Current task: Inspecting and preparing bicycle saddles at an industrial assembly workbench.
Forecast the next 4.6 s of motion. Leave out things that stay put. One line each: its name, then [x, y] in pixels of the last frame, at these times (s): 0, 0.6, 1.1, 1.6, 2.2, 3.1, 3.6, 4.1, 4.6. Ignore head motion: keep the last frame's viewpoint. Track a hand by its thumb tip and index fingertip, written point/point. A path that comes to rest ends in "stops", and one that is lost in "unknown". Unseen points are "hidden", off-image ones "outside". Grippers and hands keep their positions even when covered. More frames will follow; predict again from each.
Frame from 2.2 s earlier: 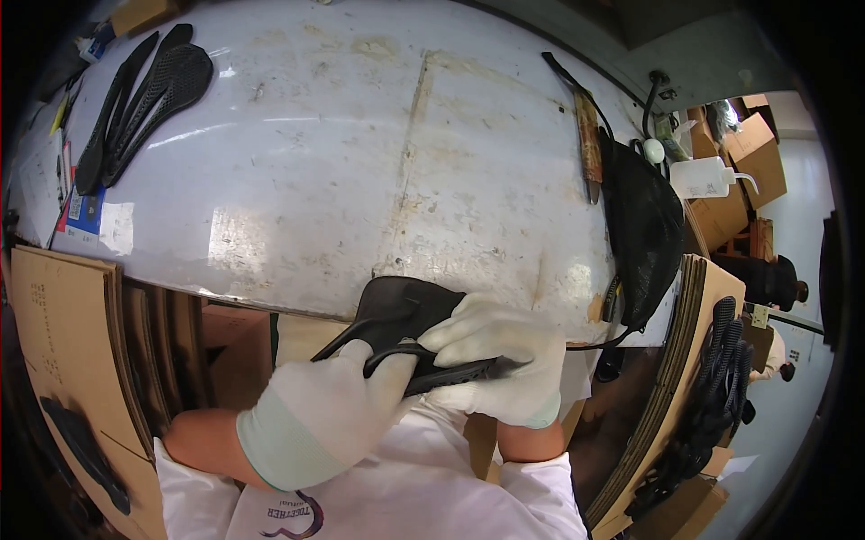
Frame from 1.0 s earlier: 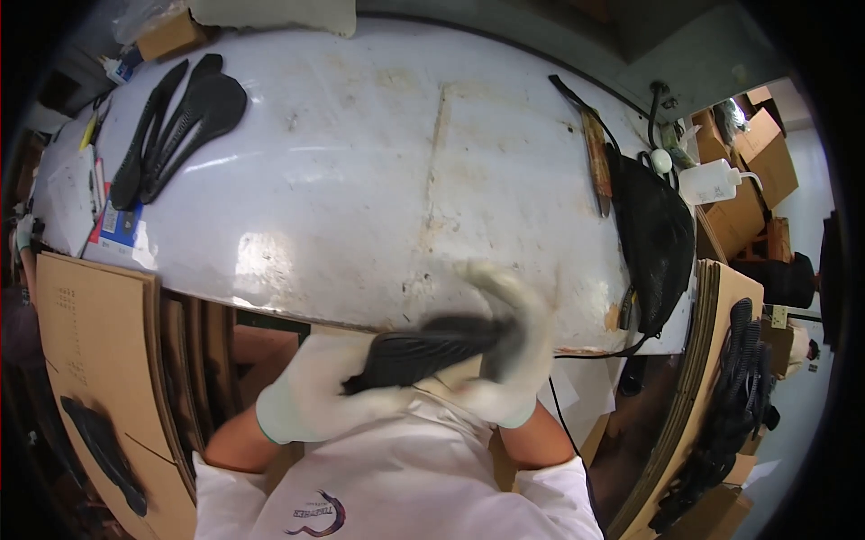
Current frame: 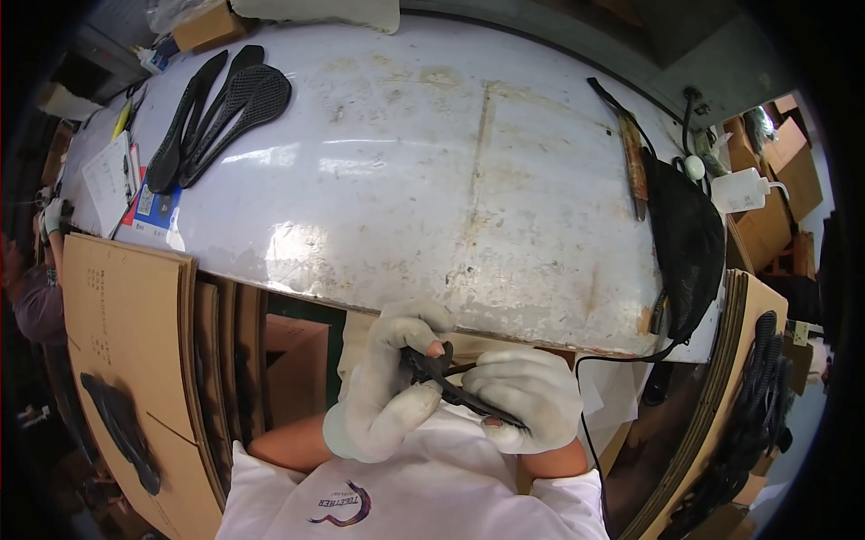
black lattice bicycle saddle: [457, 390] [447, 388] [455, 391] [465, 377] [466, 377] [465, 384] [474, 381] [526, 338] [433, 212]
left hand: [426, 395]/[438, 342] [406, 380]/[426, 341] [438, 398]/[445, 371] [449, 377]/[448, 326] [455, 383]/[450, 327] [465, 357]/[443, 352] [428, 366]/[451, 348] [478, 391]/[498, 341] [327, 199]/[291, 182]
right hand: [463, 421]/[477, 393] [465, 413]/[474, 388] [472, 403]/[477, 384] [489, 340]/[488, 334] [485, 375]/[487, 330] [488, 343]/[489, 349] [543, 359]/[491, 330] [585, 317]/[536, 298] [522, 328]/[507, 320]

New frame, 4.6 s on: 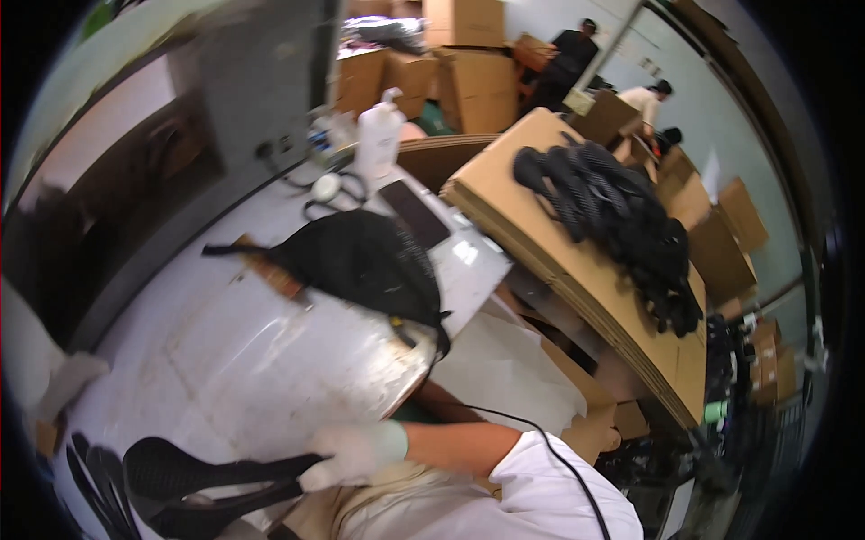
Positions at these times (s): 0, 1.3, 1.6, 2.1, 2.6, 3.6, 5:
black honeycomb saddle pad: [111, 486] [111, 486] [103, 493] [128, 479] [226, 384] [179, 195] hidden
black saddle base with rails: hidden hidden [70, 236] [70, 236] [70, 236] [70, 236] [127, 369]
left hand: [186, 503]/[167, 510] [138, 457]/[138, 444] [144, 468]/[113, 457] [177, 501]/[145, 490] [158, 357]/[142, 336] [244, 498]/[200, 492] unknown
right hand: [305, 484]/[311, 474] [637, 279]/[635, 272] [406, 335]/[395, 318] [285, 435]/[277, 414] [313, 399]/[306, 389] [276, 186]/[249, 211] [191, 321]/[183, 306]

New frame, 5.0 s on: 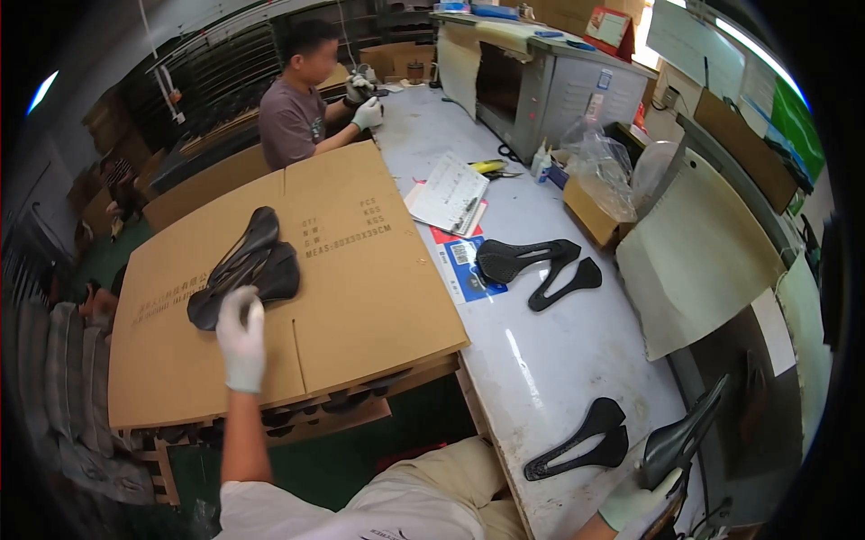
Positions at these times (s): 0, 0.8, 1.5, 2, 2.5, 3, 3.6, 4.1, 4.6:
black honeycomb saddle pad: [588, 440] [588, 440] [586, 444] [570, 429] [602, 500] [564, 510] [547, 521] [544, 520] [538, 524]
black saddle base with rails: [680, 437] outside [589, 538] [557, 520] [624, 521] [593, 515] [570, 523] [567, 525] [573, 530]
black saddle base with rails: [254, 286] [700, 414] [727, 337] [727, 337] [727, 337] hidden hidden hidden hidden
left hand: [268, 313]/[261, 295] [656, 421]/[668, 404] [603, 421]/[618, 425] [560, 422]/[588, 423] [582, 514]/[624, 485] [568, 504]/[597, 479] [553, 516]/[582, 493] [554, 516]/[583, 490] [568, 508]/[597, 491]
right hand: [671, 473]/[675, 456] outside outside outside [585, 531]/[630, 516] [576, 526]/[602, 506] [552, 539]/[583, 519] [552, 531]/[585, 513] [560, 530]/[586, 515]

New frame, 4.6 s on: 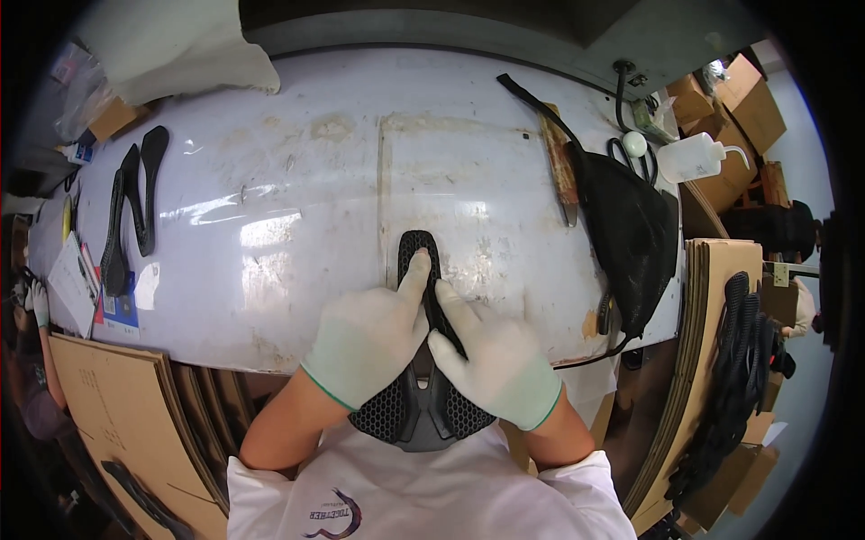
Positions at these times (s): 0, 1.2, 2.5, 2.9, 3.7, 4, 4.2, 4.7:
black saddle base with rails: [423, 378] [423, 370] [425, 358] [421, 362] [422, 361] [422, 359] stops
left hand: [415, 313]/[420, 255] [411, 302]/[420, 252] [407, 386]/[409, 316] [349, 445]/[372, 378] [388, 451]/[396, 399] [381, 447]/[392, 395] [383, 452]/[392, 395] [377, 414]/[387, 401]
right hand: [441, 344]/[448, 290] [475, 440]/[452, 408] [467, 411]/[448, 392] [464, 411]/[444, 391] stops

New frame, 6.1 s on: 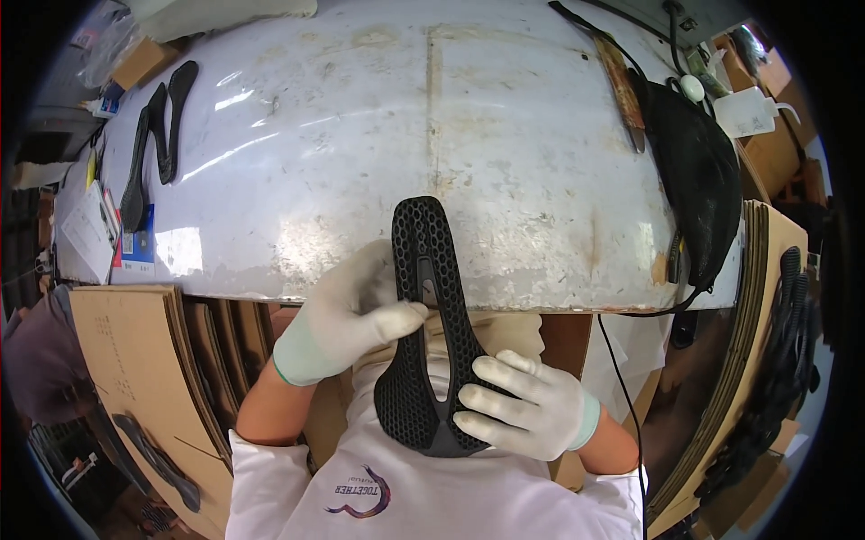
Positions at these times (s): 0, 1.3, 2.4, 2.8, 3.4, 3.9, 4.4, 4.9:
black honeycomb saddle pad: [432, 337] [449, 396] [439, 431] [425, 438] [419, 425] [292, 364] [362, 404] [384, 416]
black saddle base with rails: [435, 337] [457, 389] [429, 379] [414, 381] [394, 368] [380, 369] [375, 372] [389, 385]
left hand: [418, 296]/[412, 272] [445, 417]/[443, 316] [428, 432]/[440, 398] [433, 437]/[434, 400] [421, 411]/[427, 386] [422, 398]/[432, 394] [207, 432]/[206, 344] [262, 423]/[318, 383]
right hand: [490, 426]/[465, 412] [463, 380]/[441, 334] [418, 458]/[466, 422] [421, 461]/[465, 431] [421, 448]/[459, 417] [419, 438]/[458, 415] [456, 438]/[496, 414] [505, 438]/[520, 397]

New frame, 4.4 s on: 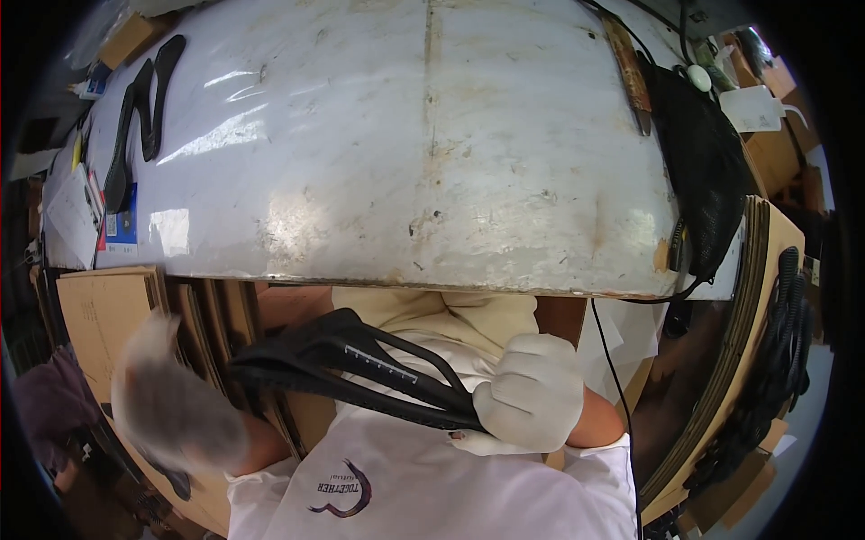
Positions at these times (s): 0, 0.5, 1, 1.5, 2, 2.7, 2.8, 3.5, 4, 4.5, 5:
black honeycomb saddle pad: [351, 391] [376, 406] [394, 411] [376, 399] [395, 396] [432, 349] [426, 349] [412, 349] [402, 337] [402, 321] [386, 328]
black saddle base with rails: [365, 358] [380, 372] [392, 376] [386, 356] [408, 353] [436, 288] [435, 284] [425, 280] [419, 270] [427, 266] [419, 267]
left hand: [189, 429]/[185, 332] [245, 418]/[304, 372] [283, 438]/[330, 391] [311, 452]/[336, 380] [356, 448]/[354, 384] [398, 384]/[391, 332] [390, 380]/[394, 337] [388, 367]/[380, 329] [411, 362]/[359, 320] [410, 342]/[368, 298] [411, 347]/[339, 312]
right hand: [451, 427]/[493, 402] [502, 427]/[518, 384] [512, 445]/[527, 385] [451, 411]/[474, 347] [435, 413]/[474, 348] [465, 365]/[535, 341] [465, 367]/[538, 341] [449, 366]/[531, 342] [437, 356]/[523, 334] [433, 348]/[523, 323] [426, 340]/[517, 326]

